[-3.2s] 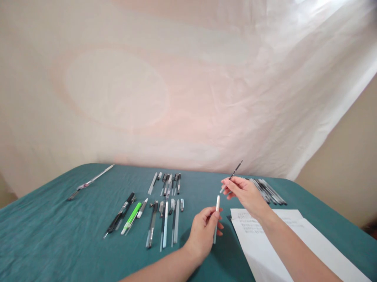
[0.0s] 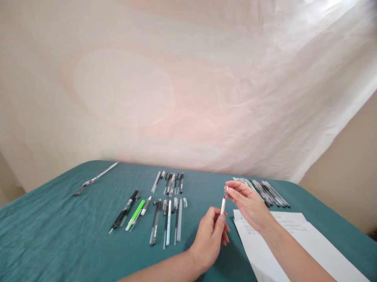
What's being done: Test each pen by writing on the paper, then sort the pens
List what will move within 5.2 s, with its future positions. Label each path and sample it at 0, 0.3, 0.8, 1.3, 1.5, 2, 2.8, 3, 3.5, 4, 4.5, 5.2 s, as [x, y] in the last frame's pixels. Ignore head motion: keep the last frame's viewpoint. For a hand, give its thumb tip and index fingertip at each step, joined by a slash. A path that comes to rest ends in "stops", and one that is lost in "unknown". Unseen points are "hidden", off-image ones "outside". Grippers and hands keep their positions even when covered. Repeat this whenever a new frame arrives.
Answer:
light blue pen with white grip: [221, 215] [222, 215] [221, 214] [220, 214] [220, 214] [221, 215] [220, 219] [220, 219] [220, 219] [221, 219] [220, 215] [321, 227]
left hand: [224, 215]/[226, 219] [224, 215]/[226, 219] [223, 213]/[226, 217] [222, 214]/[225, 217] [222, 213]/[225, 217] [223, 214]/[225, 217] [224, 213]/[224, 217] [224, 213]/[224, 217] [224, 213]/[224, 217] [225, 211]/[224, 216] [222, 207]/[223, 214] [259, 277]/[263, 253]
right hand: [231, 191]/[227, 185] [228, 192]/[225, 187] [226, 196]/[222, 191] [226, 197]/[222, 190] [226, 196]/[222, 189] [225, 197]/[220, 199] [226, 195]/[219, 197] [225, 197]/[220, 199] [226, 196]/[219, 199] [224, 195]/[219, 195] [222, 208]/[214, 201] [299, 223]/[298, 225]

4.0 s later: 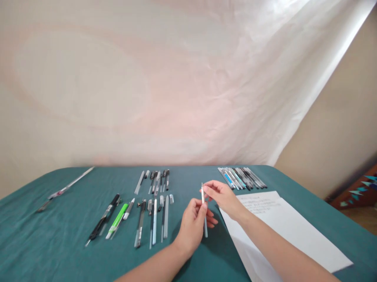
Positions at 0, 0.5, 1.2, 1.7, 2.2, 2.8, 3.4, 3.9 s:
light blue pen with white grip: [204, 211] [204, 207] [289, 202] [292, 207] stops
left hand: [207, 202]/[207, 207] [205, 199]/[206, 206] [238, 257]/[242, 235] stops
right hand: [206, 187]/[202, 187] [205, 200]/[198, 195] [273, 202]/[272, 203] [277, 205]/[279, 213] stops

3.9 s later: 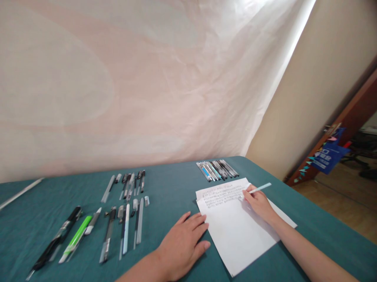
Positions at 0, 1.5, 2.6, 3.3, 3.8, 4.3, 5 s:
light blue pen with white grip: [255, 190] [255, 190] [136, 208] [193, 207] [192, 217] [195, 230] [190, 232]
clear pen cap: [147, 201] [147, 201] [144, 205] [187, 200] [180, 202] stops
left hand: [210, 246]/[213, 227] [210, 245]/[214, 227] [202, 240]/[206, 235] [179, 202]/[186, 205] [182, 202]/[180, 197] [173, 198]/[174, 198] [177, 201]/[179, 200]
right hand: [244, 191]/[248, 198] [245, 191]/[248, 198] [146, 214]/[144, 199] [191, 206]/[190, 194] [191, 217]/[186, 199] [194, 221]/[187, 220] [190, 218]/[180, 217]

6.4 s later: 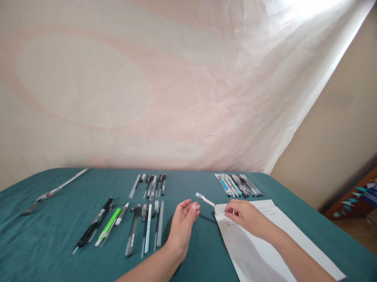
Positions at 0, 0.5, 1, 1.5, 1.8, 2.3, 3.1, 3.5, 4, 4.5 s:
light blue pen with white grip: [216, 206] [258, 183] [255, 186] [250, 189] stops
clear pen cap: [200, 196] [251, 173] [245, 177] hidden hidden hidden hidden hidden hidden hidden
translucent gray pen barrel: [160, 223] [160, 223] [160, 223] [160, 223] [160, 223] [170, 225] [199, 210] [204, 214] [200, 206] [199, 199]
black ink refill: [156, 230] [156, 230] [156, 230] [156, 230] [156, 230] [170, 230] hidden hidden [199, 208] [196, 200]
left hand: [195, 205]/[191, 202] [196, 206]/[196, 205] [198, 207]/[198, 206] [197, 209]/[200, 213] [213, 243]/[218, 243] [219, 259]/[225, 254] [198, 215]/[201, 217] [193, 211]/[196, 210] [193, 208]/[190, 204] [201, 211]/[197, 207]
right hand: [229, 214]/[228, 216] [261, 189]/[262, 192] [260, 189]/[261, 193] [209, 190]/[206, 189] [169, 216]/[161, 215] [162, 236]/[165, 232] [199, 220]/[194, 210] [201, 217]/[201, 207] [200, 210]/[197, 207] [195, 204]/[195, 204]

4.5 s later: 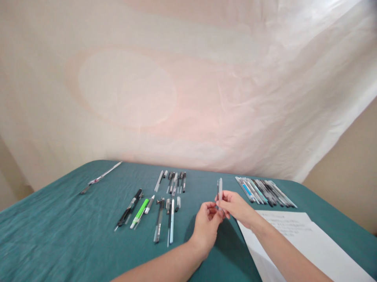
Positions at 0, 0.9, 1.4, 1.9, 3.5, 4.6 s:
translucent gray pen barrel: [220, 198] [204, 202] [204, 204] [209, 205] hidden [213, 207]
black ink refill: [218, 200] [234, 208] [235, 210] [230, 212] hidden hidden
left hand: [223, 210]/[219, 207] [215, 204]/[212, 205] [215, 204]/[215, 207] [221, 207]/[221, 209] [213, 204]/[220, 208] [225, 210]/[224, 210]
right hand: [217, 203]/[217, 203] [247, 215]/[246, 218] [250, 217]/[247, 221] [248, 218]/[244, 221] [194, 211]/[187, 207] [237, 217]/[232, 213]

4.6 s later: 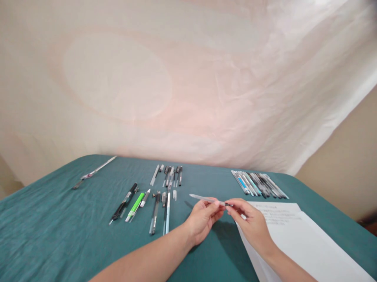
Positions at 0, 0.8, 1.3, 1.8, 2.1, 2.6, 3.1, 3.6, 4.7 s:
right hand: [230, 209]/[227, 205] [231, 209]/[229, 211] [232, 208]/[229, 214] [233, 208]/[231, 219] [232, 210]/[232, 212] [233, 207]/[232, 220] [232, 210]/[231, 211] [232, 209]/[230, 213] [232, 210]/[231, 219]

